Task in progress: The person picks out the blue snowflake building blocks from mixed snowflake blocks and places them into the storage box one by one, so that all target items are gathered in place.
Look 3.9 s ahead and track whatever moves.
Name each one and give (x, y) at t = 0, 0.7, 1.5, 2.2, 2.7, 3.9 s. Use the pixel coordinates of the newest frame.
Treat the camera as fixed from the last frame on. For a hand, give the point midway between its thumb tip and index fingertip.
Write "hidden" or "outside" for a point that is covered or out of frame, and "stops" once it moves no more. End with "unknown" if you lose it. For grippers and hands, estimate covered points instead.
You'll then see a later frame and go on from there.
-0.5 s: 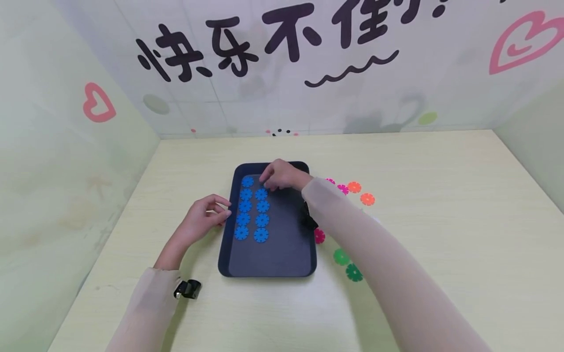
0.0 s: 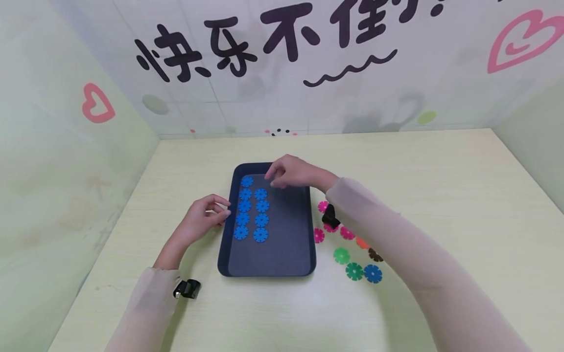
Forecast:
right hand: (270, 182) (311, 214) (358, 254) (371, 269) (373, 274) (375, 279)

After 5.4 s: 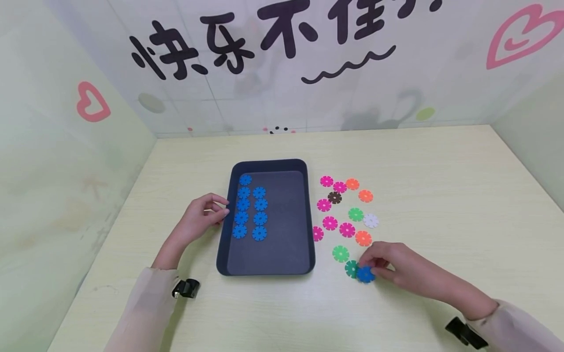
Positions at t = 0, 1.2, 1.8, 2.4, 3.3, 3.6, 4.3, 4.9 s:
blue snowflake block: (366, 275) (307, 224) (281, 206) (266, 190) (251, 169) (255, 173) (260, 178) (261, 179)
right hand: (368, 275) (309, 221) (281, 202) (266, 185) (253, 164) (257, 167) (263, 172) (263, 173)

